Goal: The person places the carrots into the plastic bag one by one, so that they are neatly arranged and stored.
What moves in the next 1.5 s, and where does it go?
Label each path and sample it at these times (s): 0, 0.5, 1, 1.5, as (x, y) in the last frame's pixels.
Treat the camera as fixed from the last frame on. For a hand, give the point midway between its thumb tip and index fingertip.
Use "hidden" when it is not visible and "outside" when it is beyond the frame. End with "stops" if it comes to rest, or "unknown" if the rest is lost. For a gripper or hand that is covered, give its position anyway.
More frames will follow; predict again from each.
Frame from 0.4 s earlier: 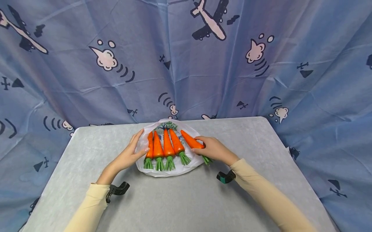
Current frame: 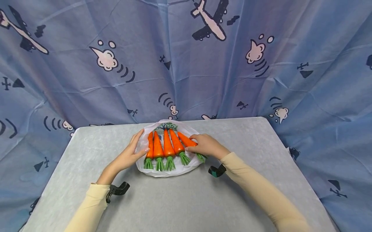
orange carrot with green top: (189, 143) (186, 142) (185, 140) (183, 139)

